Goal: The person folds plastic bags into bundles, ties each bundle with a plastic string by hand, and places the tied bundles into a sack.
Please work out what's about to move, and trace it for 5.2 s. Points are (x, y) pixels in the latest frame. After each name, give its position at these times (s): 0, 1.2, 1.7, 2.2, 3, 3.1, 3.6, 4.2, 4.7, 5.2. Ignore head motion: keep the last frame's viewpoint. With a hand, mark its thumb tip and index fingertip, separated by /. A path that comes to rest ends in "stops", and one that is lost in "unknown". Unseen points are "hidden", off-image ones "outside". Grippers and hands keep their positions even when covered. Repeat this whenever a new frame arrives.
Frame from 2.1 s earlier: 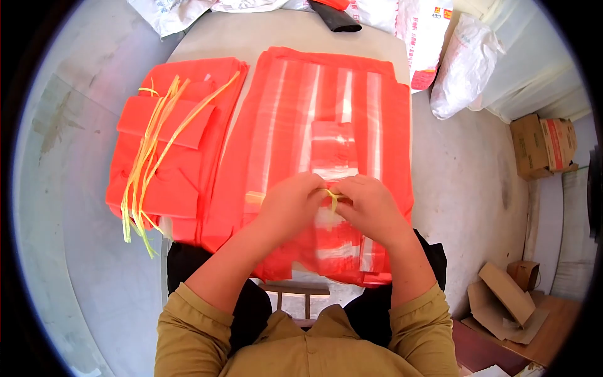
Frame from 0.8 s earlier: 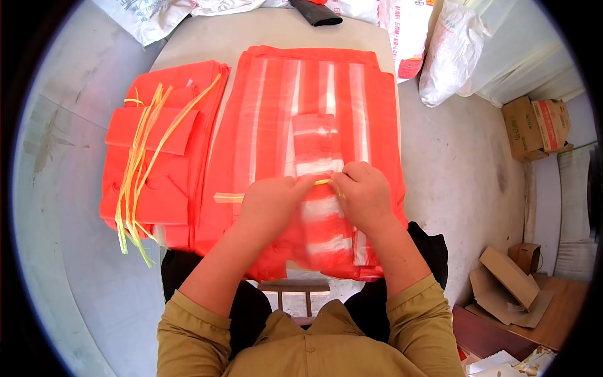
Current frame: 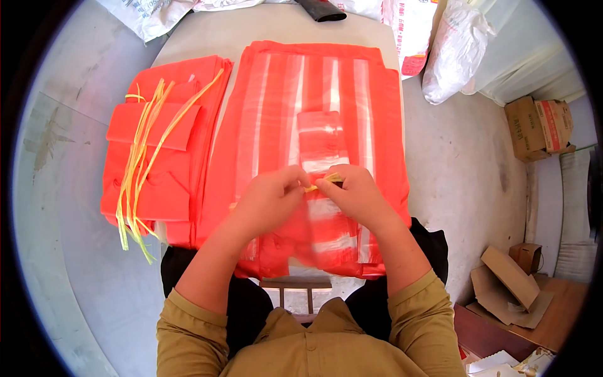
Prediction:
red and white striped plastic bag bundle: (327, 187) (323, 191) (321, 192) (322, 192) (321, 193) (321, 193) (322, 192) (296, 198) (324, 185) (323, 187)
yellow plastic string: (320, 184) (314, 180) (316, 182) (317, 185) (312, 188) (312, 187) (316, 191) (294, 200) (324, 182) (326, 179)
left hand: (299, 191)/(303, 186) (314, 185)/(306, 190) (313, 194)/(308, 192) (310, 187)/(308, 192) (302, 180)/(298, 189) (300, 179)/(294, 186) (293, 175)/(286, 169) (274, 173)/(296, 178) (313, 213)/(314, 194) (312, 218)/(310, 197)
right hand: (321, 184)/(324, 189) (321, 192)/(320, 182) (324, 187)/(315, 176) (322, 189)/(318, 179) (324, 190)/(319, 188) (326, 192)/(324, 191) (343, 199)/(337, 182) (348, 188)/(346, 150) (348, 168)/(373, 134) (294, 206)/(302, 166)

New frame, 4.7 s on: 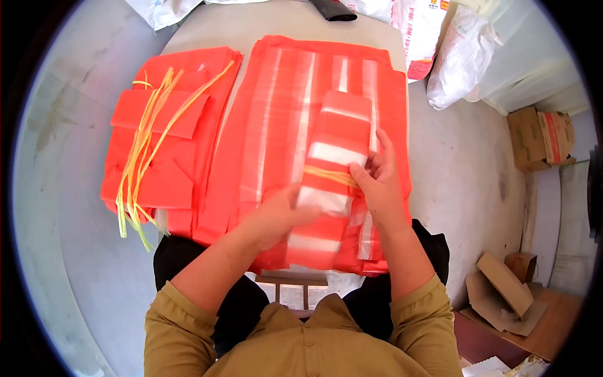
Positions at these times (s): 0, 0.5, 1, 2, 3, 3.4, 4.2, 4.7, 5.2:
red and white striped plastic bag bundle: (330, 179) (328, 182) (334, 182) (428, 300) (415, 286) hidden hidden hidden hidden
yellow plastic string: (330, 176) (332, 173) (335, 170) (430, 299) hidden hidden hidden hidden hidden
left hand: (318, 206)/(319, 188) (316, 211)/(315, 191) (324, 216)/(323, 184) (298, 199)/(306, 166) (299, 203)/(303, 167) (290, 198)/(290, 164) (302, 192)/(312, 165) (311, 205)/(311, 200) (309, 209)/(312, 206)
right hand: (355, 164)/(380, 132) (298, 199)/(308, 160) (360, 178)/(376, 158) (426, 311)/(436, 294) (408, 288)/(423, 281) (467, 273)/(485, 255) (425, 250)/(437, 232) (431, 259)/(443, 243) (328, 223)/(335, 190)

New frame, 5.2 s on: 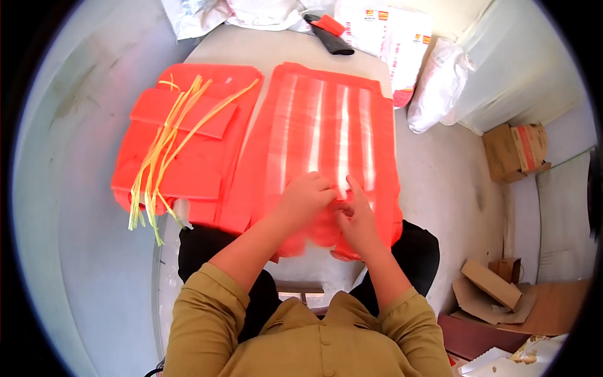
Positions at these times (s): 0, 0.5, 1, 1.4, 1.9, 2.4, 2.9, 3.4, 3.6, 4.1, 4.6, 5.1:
left hand: (326, 198)/(329, 195) (266, 149)/(270, 141) (288, 173)/(272, 146) (271, 209)/(278, 196) (275, 195)/(281, 187) (307, 171)/(308, 164) (307, 179)/(311, 170) (305, 191)/(314, 185) (309, 199)/(317, 191) (319, 192)/(324, 189) stops
right hand: (340, 210)/(346, 183) (353, 175)/(346, 175) (358, 176)/(351, 176) (338, 208)/(335, 203) (331, 219)/(326, 213) (330, 217)/(327, 213) (331, 215)/(329, 210) (336, 205)/(333, 200) (335, 201)/(331, 196) (376, 196)/(383, 182) (379, 184)/(387, 171) (383, 212)/(378, 199)

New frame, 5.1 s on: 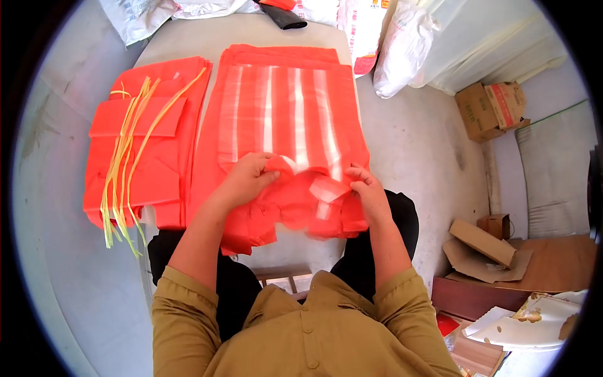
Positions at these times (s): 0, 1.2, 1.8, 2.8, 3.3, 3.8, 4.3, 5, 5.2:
red and white striped plastic bag stack: (281, 127) (274, 120) (276, 117) (279, 119) (279, 115) (276, 112) (277, 134) stops
left hand: (277, 174)/(280, 170) (277, 194)/(285, 187) (279, 197)/(288, 188) (283, 171)/(280, 166) (280, 169)/(282, 155) (269, 166)/(276, 153) (247, 180)/(242, 173) (239, 163)/(230, 169) (237, 161)/(227, 162)
right hand: (353, 184)/(346, 171) (310, 141)/(307, 165) (306, 148)/(293, 160) (301, 161)/(295, 150) (301, 175)/(291, 161) (303, 167)/(291, 154) (312, 171)/(315, 170) (337, 166)/(335, 153) (341, 165)/(339, 160)

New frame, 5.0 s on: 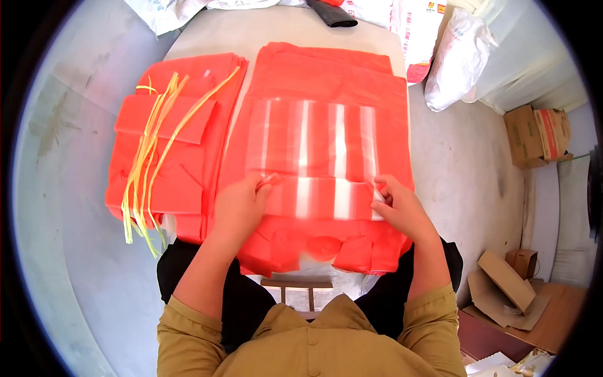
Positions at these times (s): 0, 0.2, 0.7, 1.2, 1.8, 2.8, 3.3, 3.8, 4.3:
red and white striped plastic bag stack: (314, 160) (315, 159) (317, 161) (318, 158) (314, 186) (316, 184) (319, 192) (324, 187) (323, 185)
left hand: (268, 187)/(257, 191) (266, 184)/(254, 183) (258, 214)/(263, 191) (243, 206)/(259, 186) (252, 194)/(250, 191) (277, 228)/(288, 196) (257, 219)/(263, 197) (303, 216)/(315, 184) (297, 199)/(308, 178)
right hand: (377, 202)/(377, 186) (381, 199)/(380, 192) (376, 216)/(376, 197) (393, 206)/(378, 191) (385, 187)/(386, 181) (357, 220)/(348, 192) (375, 216)/(360, 200) (334, 208)/(323, 182) (338, 197)/(326, 178)

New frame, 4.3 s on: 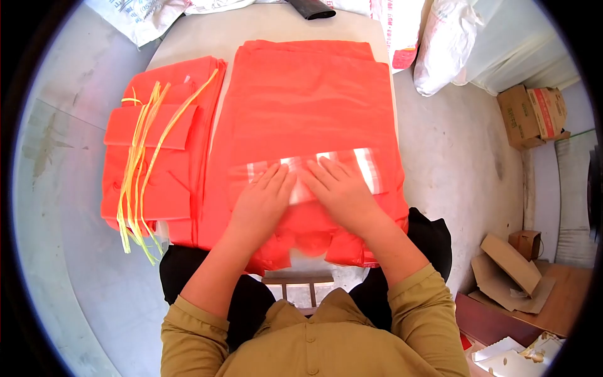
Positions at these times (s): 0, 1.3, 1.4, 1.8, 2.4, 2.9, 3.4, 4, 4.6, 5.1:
red and white striped plastic bag stack: (306, 179) (316, 171) (313, 172) (310, 173) (305, 172) (306, 171) (306, 172) (307, 171) (308, 175) (302, 177)
left hand: (281, 196)/(290, 174) (312, 224)/(300, 171) (312, 223)/(298, 171) (313, 220)/(289, 160) (287, 206)/(282, 156) (280, 209)/(285, 171) (281, 210)/(288, 174) (322, 241)/(320, 196) (328, 253)/(332, 207) (336, 272)/(345, 229)
right hand: (322, 190)/(308, 171) (330, 171)/(333, 147) (329, 171)/(331, 151) (319, 184)/(311, 175) (300, 191)/(300, 175) (290, 201)/(301, 174) (292, 199)/(299, 172) (303, 180)/(297, 156) (313, 178)/(321, 138) (303, 186)/(324, 135)

